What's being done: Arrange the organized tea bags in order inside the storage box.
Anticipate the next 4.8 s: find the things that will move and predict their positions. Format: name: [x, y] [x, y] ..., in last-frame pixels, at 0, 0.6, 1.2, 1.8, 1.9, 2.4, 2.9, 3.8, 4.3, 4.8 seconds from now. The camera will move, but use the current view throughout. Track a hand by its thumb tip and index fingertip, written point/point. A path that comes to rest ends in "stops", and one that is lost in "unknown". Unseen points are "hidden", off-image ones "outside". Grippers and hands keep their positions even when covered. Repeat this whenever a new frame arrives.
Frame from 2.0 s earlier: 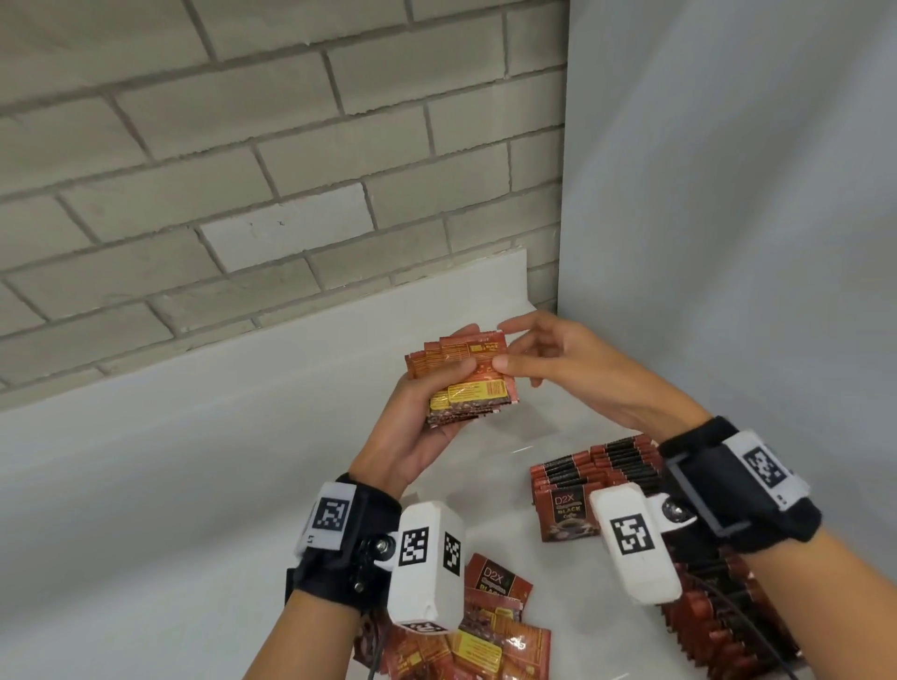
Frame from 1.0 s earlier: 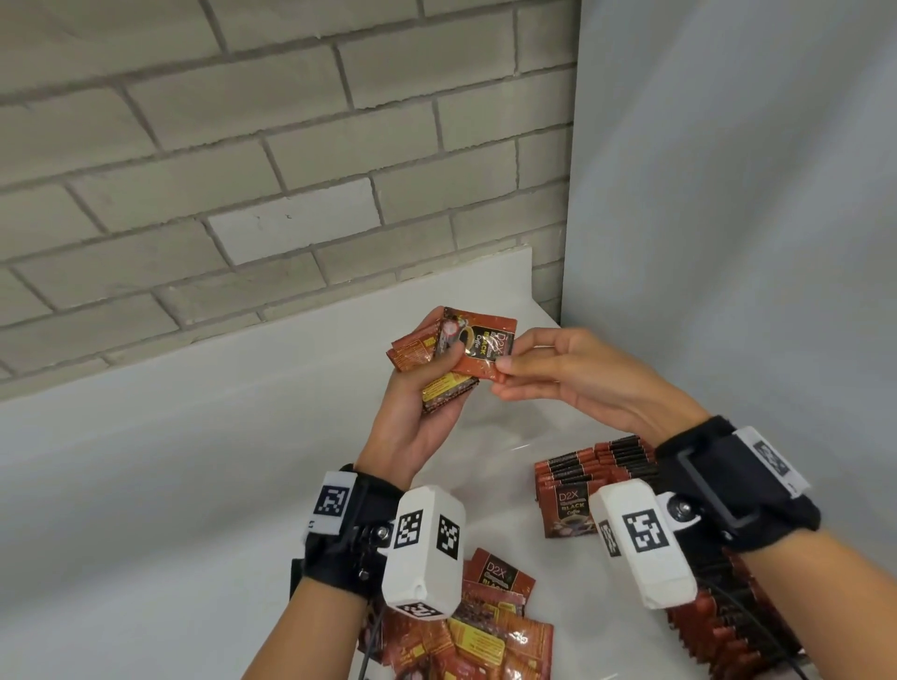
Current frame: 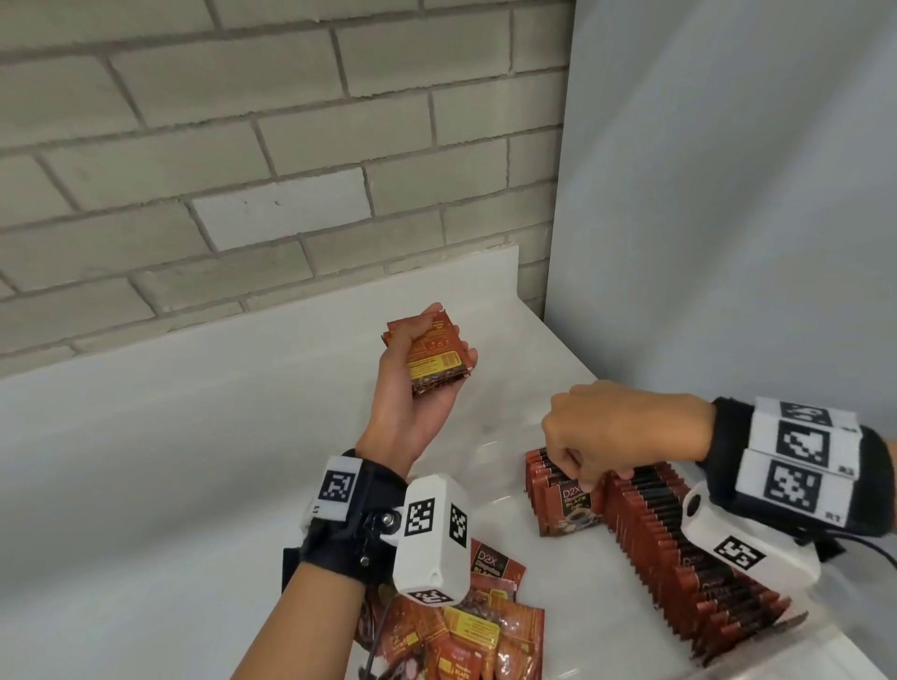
first bunch of red-orange sachets: [428, 353] [447, 356] [465, 370] [459, 374] [453, 372] [454, 366] [455, 368] [469, 369] [483, 376] [483, 393]
red-orange sachet: [433, 353] [461, 353] [492, 349] [511, 360] [505, 353] [522, 332] [576, 500] [577, 510] stops
red-orange sachet: hidden hidden hidden hidden hidden hidden [459, 368] [474, 367] [493, 374] [512, 343]
left hand: [438, 322]/[447, 310] [463, 339]/[461, 306] [447, 311]/[504, 321] [487, 345]/[501, 328] [479, 339]/[496, 319] [460, 332]/[485, 321] [462, 323]/[475, 334] [481, 348]/[474, 323] [504, 359]/[501, 334] [467, 321]/[529, 350]
right hand: [575, 485]/[577, 478] [571, 490]/[581, 477] [512, 356]/[507, 341] [544, 316]/[516, 312] [534, 313]/[522, 314] [539, 359]/[544, 353] [579, 478]/[583, 467] [587, 491]/[584, 460] [517, 379]/[521, 366] [534, 356]/[539, 348]

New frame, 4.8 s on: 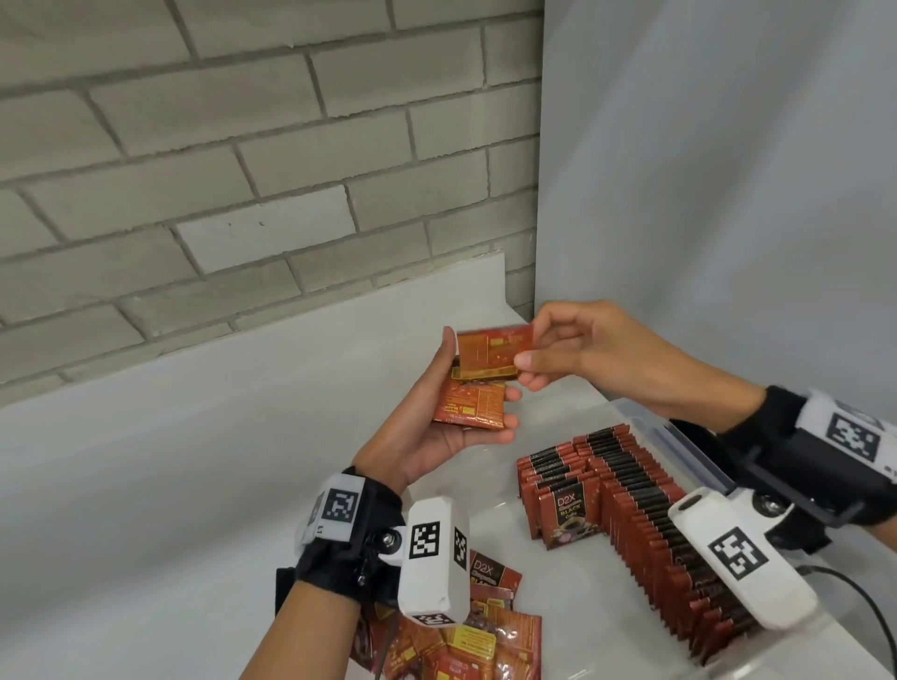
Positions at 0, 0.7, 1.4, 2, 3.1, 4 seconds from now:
first bunch of red-orange sachets: [469, 402] [447, 377] [443, 371] [444, 372] [449, 377] [429, 363]
red-orange sachet: [493, 352] [500, 369] [564, 544] [569, 523] stops
red-orange sachet: hidden hidden [449, 374] [450, 374] [487, 361] [487, 349]
left hand: [451, 331]/[513, 357] [480, 361]/[473, 327] [444, 329]/[459, 332] [441, 328]/[461, 334] [484, 364]/[497, 348] [463, 357]/[465, 319]
right hand: [516, 363]/[522, 355] [498, 378]/[503, 378] [558, 533]/[566, 519] [572, 481]/[572, 475] [502, 381]/[511, 377] [505, 347]/[510, 324]

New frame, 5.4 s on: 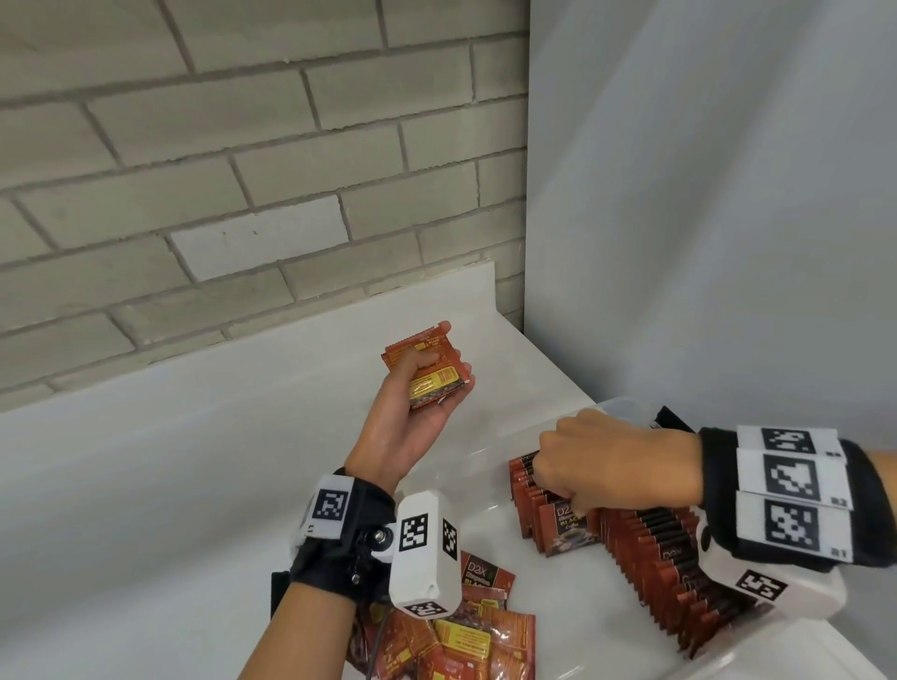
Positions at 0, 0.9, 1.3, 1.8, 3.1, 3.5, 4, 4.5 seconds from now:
first bunch of red-orange sachets: [428, 366] [458, 380] [451, 389] [428, 360] hidden hidden hidden hidden
red-orange sachet: [433, 370] [475, 375] [486, 382] [478, 375] [571, 528] stops
red-orange sachet: hidden hidden hidden hidden [438, 373] [447, 372] [453, 374] [483, 376]
left hand: [439, 353]/[451, 327] [458, 349]/[485, 346] [469, 358]/[492, 365] [460, 356]/[470, 339] [451, 359]/[461, 336] [457, 369]/[466, 352] [462, 360]/[472, 348] [468, 348]/[501, 350]
right hand: [569, 488]/[579, 473] [496, 374]/[491, 354] [504, 368]/[499, 365] [477, 389]/[479, 387] [567, 504]/[568, 500] [567, 506]/[577, 483] [558, 514]/[567, 481] [499, 376]/[504, 369]

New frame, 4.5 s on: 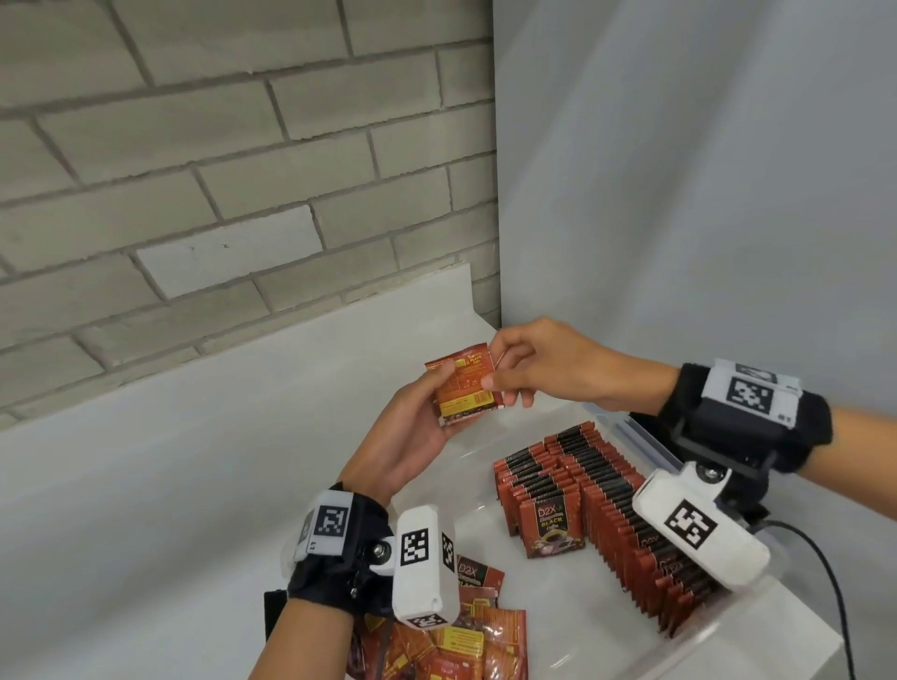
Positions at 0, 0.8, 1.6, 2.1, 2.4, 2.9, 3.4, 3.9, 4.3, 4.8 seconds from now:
red-orange sachet: [464, 383] [484, 360] [561, 513] [552, 524] [555, 541] [542, 531] [545, 534] [546, 525] stops
left hand: [448, 357]/[480, 356] [463, 376]/[470, 373] [477, 412]/[488, 433] [499, 460]/[540, 498] [502, 456]/[537, 481] [521, 479]/[536, 462] [503, 524]/[555, 466] [498, 551]/[536, 499] [513, 546]/[546, 523] [531, 562]/[565, 521]
right hand: [480, 382]/[484, 376] [510, 345]/[498, 357] [559, 501]/[551, 485] [555, 509]/[551, 486] [545, 510]/[551, 520] [534, 560]/[565, 578] [532, 553]/[550, 567] [537, 558]/[551, 558] [544, 551]/[579, 568] [560, 540]/[570, 558]

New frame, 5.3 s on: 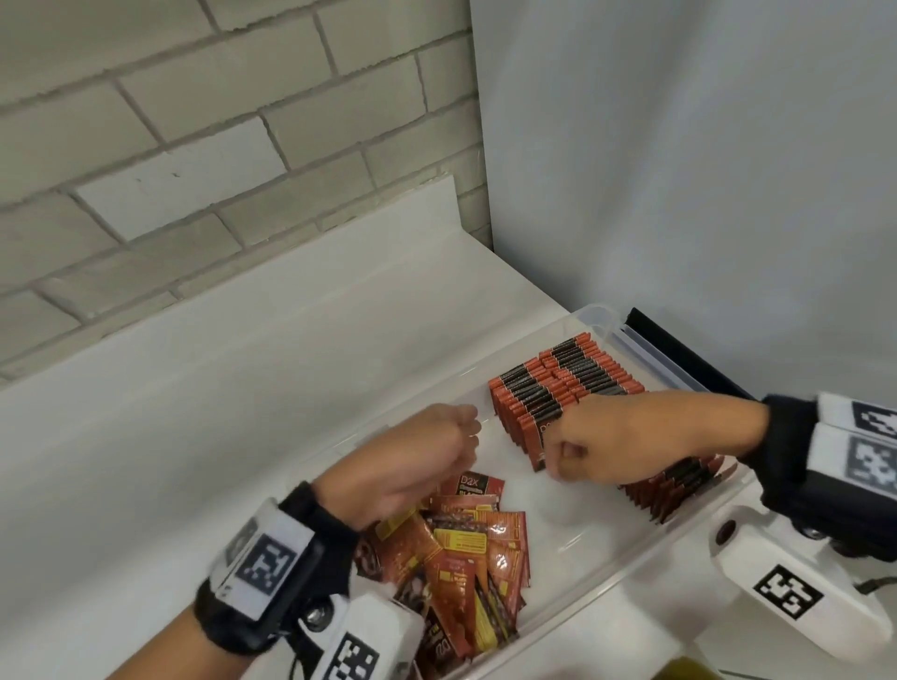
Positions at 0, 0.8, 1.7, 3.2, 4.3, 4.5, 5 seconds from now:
second bunch of red-orange sachets: hidden [428, 530] [442, 293] [455, 296] [447, 320] [446, 329] [454, 313]
left hand: [474, 457]/[495, 425] [410, 526]/[418, 507] [445, 298]/[462, 286] [421, 277]/[460, 263] [466, 324]/[485, 279] [477, 337]/[493, 300] [457, 265]/[482, 272]
right hand: [546, 466]/[559, 477] [444, 544]/[460, 536] [439, 288]/[437, 253] [473, 283]/[450, 231] [439, 300]/[464, 258] [424, 392]/[400, 283] [427, 357]/[422, 247]

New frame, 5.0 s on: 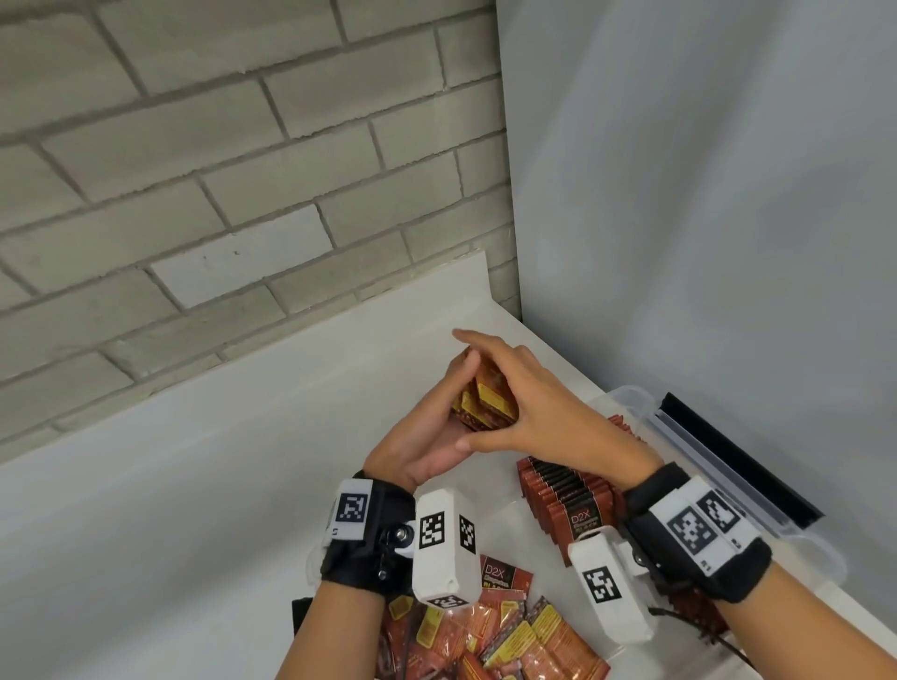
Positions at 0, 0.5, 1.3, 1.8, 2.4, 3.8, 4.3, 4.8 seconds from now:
second bunch of red-orange sachets: [484, 394] [487, 387] [457, 371] [417, 345] [418, 351] [446, 353] [464, 361] [466, 370]
red-orange sachet: hidden hidden [486, 346] [480, 354] [487, 355] [586, 540] stops
red-orange sachet: hidden hidden hidden hidden hidden [453, 348] [474, 357] [488, 355]
left hand: [488, 348]/[512, 352] [494, 377]/[516, 372] [453, 344]/[472, 330] [449, 343]/[434, 311] [432, 333]/[428, 314] [437, 340]/[447, 319] [458, 344]/[465, 321] [437, 328]/[490, 331]
right hand: [455, 437]/[455, 329] [455, 431]/[466, 333] [510, 346]/[504, 334] [525, 323]/[504, 334] [517, 362]/[514, 354] [594, 517]/[585, 511] [525, 338]/[499, 302] [501, 330]/[492, 328]

